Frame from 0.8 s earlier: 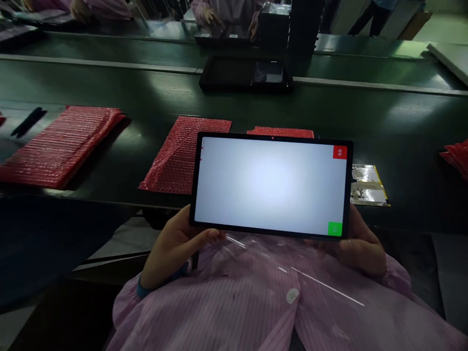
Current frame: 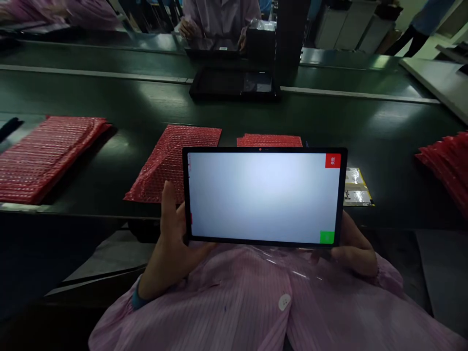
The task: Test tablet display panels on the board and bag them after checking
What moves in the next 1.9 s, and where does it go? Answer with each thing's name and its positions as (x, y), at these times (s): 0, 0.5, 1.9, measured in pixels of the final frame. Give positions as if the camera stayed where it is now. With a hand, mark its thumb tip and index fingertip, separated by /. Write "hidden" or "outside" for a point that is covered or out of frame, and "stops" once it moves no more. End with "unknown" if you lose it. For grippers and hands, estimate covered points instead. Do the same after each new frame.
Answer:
tablet display panel: (263, 197) (272, 201) (290, 202)
right hand: (328, 252)/(319, 199) (337, 249)/(331, 208) (339, 238)/(334, 207)

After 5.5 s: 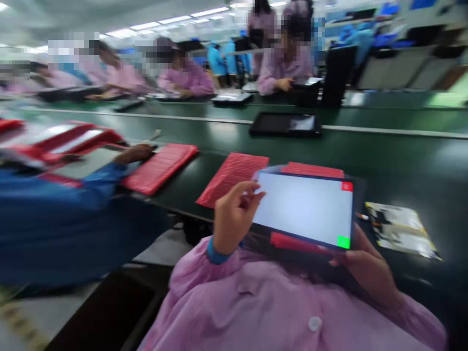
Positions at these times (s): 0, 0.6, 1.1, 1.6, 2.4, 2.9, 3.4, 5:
tablet display panel: (303, 210) (300, 208) (301, 210) (307, 214) (305, 212) (312, 217) (307, 212) (369, 207)
left hand: (267, 195)/(262, 190) (263, 192)/(259, 191) (264, 194)/(259, 193) (270, 196)/(249, 176) (271, 197)/(268, 186) (272, 199)/(273, 192) (270, 199)/(267, 191) (298, 216)/(293, 195)
right hand: (350, 257)/(346, 220) (348, 260)/(343, 218) (350, 262)/(349, 224) (357, 266)/(352, 225) (350, 231)/(363, 205) (304, 233)/(290, 228) (424, 212)/(416, 207) (386, 247)/(384, 222)

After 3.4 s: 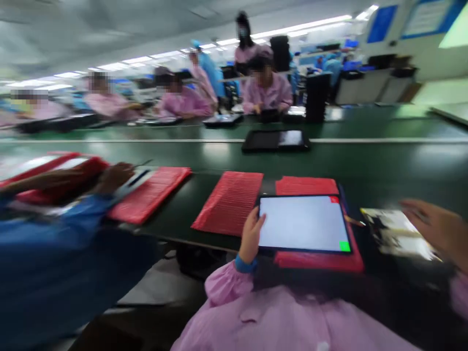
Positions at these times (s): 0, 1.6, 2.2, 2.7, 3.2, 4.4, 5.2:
tablet display panel: (303, 223) (364, 215) (318, 213) stops
orange flex cable: (353, 220) (353, 220) (327, 207) (328, 206) (324, 200) (326, 200) (315, 205)
blue pen: (344, 199) (344, 199) (344, 199) (344, 199) (374, 181) (345, 230) (350, 201)
left hand: (265, 215)/(262, 207) (295, 230)/(288, 208) (307, 223)/(306, 208) (312, 221)/(311, 204) (299, 203)/(298, 192) (299, 206)/(299, 196) (230, 194)/(223, 187)
right hand: (408, 210)/(401, 206) (381, 251)/(375, 227) (316, 251)/(316, 242) (317, 233)/(317, 225) (367, 177)/(350, 172) (319, 221)/(329, 237) (351, 205)/(346, 188)

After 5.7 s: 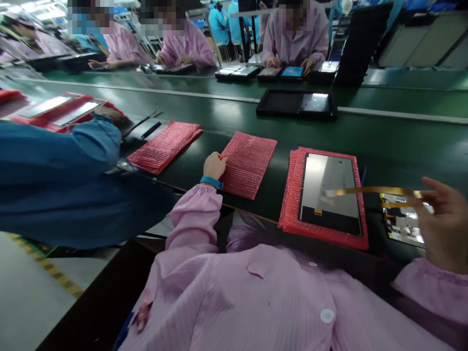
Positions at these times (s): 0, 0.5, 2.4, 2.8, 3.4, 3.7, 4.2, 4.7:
tablet display panel: hidden hidden hidden (345, 183) (331, 188) (324, 187) stops
red bubble wrap bag: (246, 165) (298, 138) (313, 172) (310, 195) (325, 193) (327, 194) (323, 189) (323, 189)
orange flex cable: (377, 190) (420, 237) (420, 237) (420, 237) (420, 237) (390, 212) (364, 214) (343, 187)
left hand: (225, 158)/(222, 159) (244, 146)/(240, 145) (280, 163)/(282, 167) (310, 187)/(309, 195) (315, 189)/(312, 189) (309, 193)/(308, 190) (317, 193)/(314, 185) (319, 199)/(307, 187)
right hand: (408, 196)/(424, 179) (434, 194)/outside unknown

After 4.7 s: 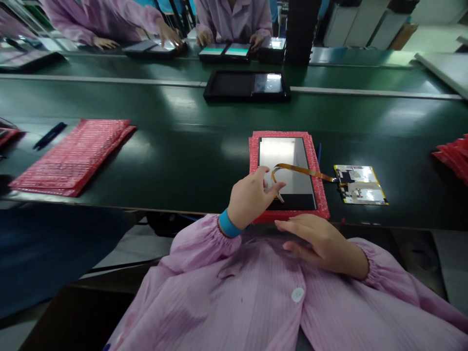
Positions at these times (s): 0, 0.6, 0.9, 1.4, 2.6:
left hand: (282, 184)/(270, 174) (298, 181)/(287, 190) (279, 195)/(277, 186) (273, 210)/(275, 201) (270, 211)/(276, 204)
right hand: (287, 247)/(276, 228) (286, 201)/(285, 202) (281, 189)/(288, 191) (277, 190)/(281, 189) (275, 192)/(281, 195)

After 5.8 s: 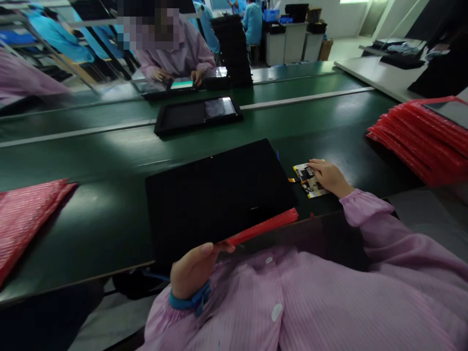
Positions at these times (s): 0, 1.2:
tablet display panel: (219, 203) (235, 207)
left hand: (207, 243)/(218, 248) (210, 264)/(229, 251)
right hand: (315, 169)/(306, 165) (300, 231)/(285, 195)

